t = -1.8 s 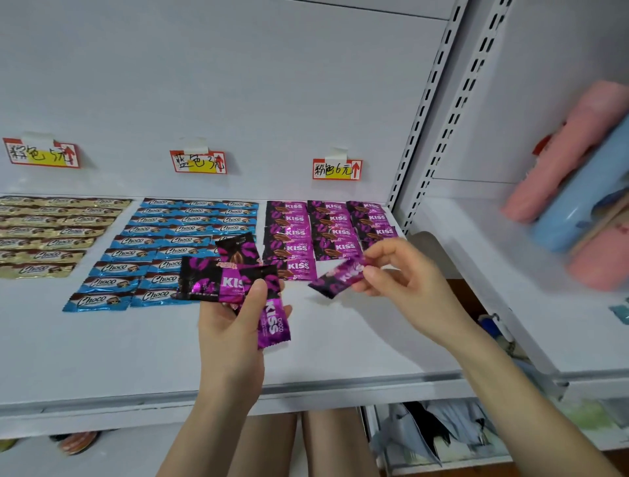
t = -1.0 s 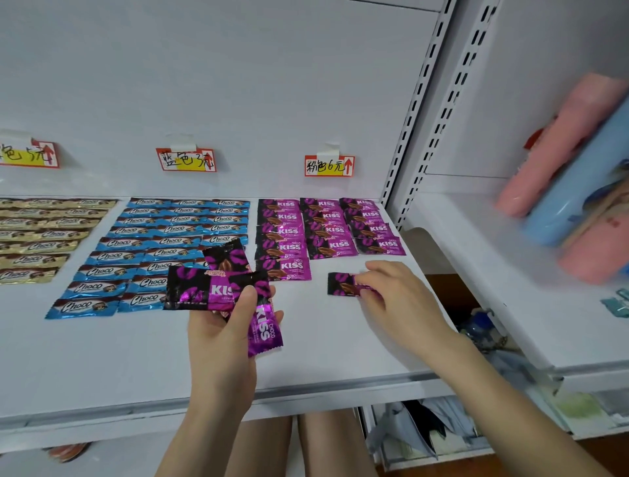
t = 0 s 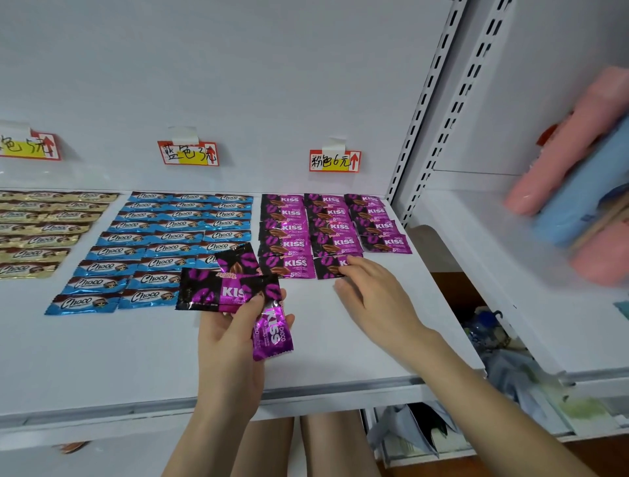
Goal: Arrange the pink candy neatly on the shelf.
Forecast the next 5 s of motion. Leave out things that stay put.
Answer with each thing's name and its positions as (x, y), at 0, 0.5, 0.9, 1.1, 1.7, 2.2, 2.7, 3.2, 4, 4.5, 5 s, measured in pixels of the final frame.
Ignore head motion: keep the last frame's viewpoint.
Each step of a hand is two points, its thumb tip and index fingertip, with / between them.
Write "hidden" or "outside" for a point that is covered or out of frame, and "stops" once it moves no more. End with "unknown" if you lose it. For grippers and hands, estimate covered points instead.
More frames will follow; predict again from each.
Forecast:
pink KISS candy packet: (270, 325) (277, 332) (301, 339) (310, 318) (398, 291) (390, 286) (391, 264) (389, 262) (394, 262) stops
pink KISS candy packet: (226, 291) (234, 294) (260, 296) (261, 296) (292, 302) (300, 310) (296, 308) (298, 306) (301, 318) (273, 300) (279, 311)
pink KISS candy packet: (239, 262) (249, 263) hidden hidden hidden hidden hidden hidden (255, 292) (214, 297) (183, 307)
left hand: (257, 294)/(243, 269) (270, 302)/(258, 270) (294, 302)/(291, 274) (290, 298)/(287, 273) (317, 306)/(308, 289) (321, 317)/(318, 295) (306, 303)/(297, 280) (308, 304)/(292, 279) (277, 290)/(273, 273) (222, 288)/(221, 274) (179, 293)/(178, 282)
right hand: (338, 276)/(335, 273) (341, 273)/(335, 261) (307, 291)/(306, 286) (322, 281)/(322, 282) (392, 260)/(382, 256) (386, 296)/(386, 284) (385, 273)/(382, 270) (386, 272)/(381, 266) (309, 301)/(299, 298) (296, 301)/(282, 293) (286, 331)/(276, 315)

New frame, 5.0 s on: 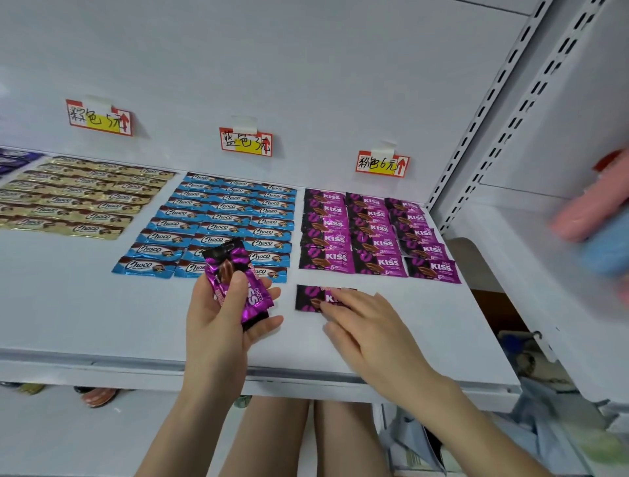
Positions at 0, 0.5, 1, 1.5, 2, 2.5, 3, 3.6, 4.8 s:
pink KISS candy packet: (320, 299) (321, 284) (323, 283) (325, 282) (338, 284) stops
pink KISS candy packet: (239, 281) (244, 282) (247, 285) (271, 290) (347, 296) (392, 300) (380, 287) (380, 286) (387, 286)
pink KISS candy packet: hidden hidden hidden hidden (310, 303) (315, 307) (305, 305) (306, 306) (421, 322)
left hand: (237, 267)/(237, 258) (242, 269)/(239, 257) (246, 271)/(243, 257) (282, 287)/(276, 265) (345, 314)/(333, 287) (325, 290)/(329, 285) (313, 287)/(321, 279) (312, 287)/(321, 283) (402, 313)/(406, 306)
right hand: (326, 319)/(316, 303) (324, 304)/(314, 283) (323, 303)/(316, 280) (335, 292)/(325, 270) (350, 282)/(351, 271) (396, 289)/(397, 282) (383, 296)/(380, 272) (381, 299)/(377, 281) (440, 308)/(444, 289)

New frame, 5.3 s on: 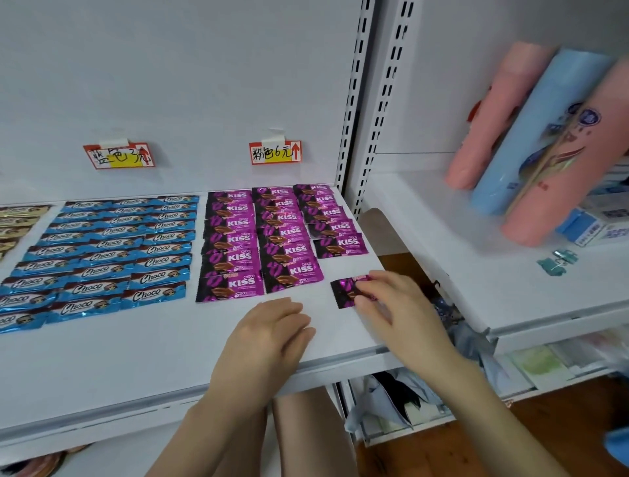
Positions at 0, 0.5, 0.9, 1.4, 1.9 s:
pink KISS candy packet: (355, 290) (345, 268) stops
right hand: (358, 295)/(354, 279) (342, 279)/(340, 259) (341, 279)/(337, 255) (345, 282)/(343, 269) (346, 279)/(342, 266)

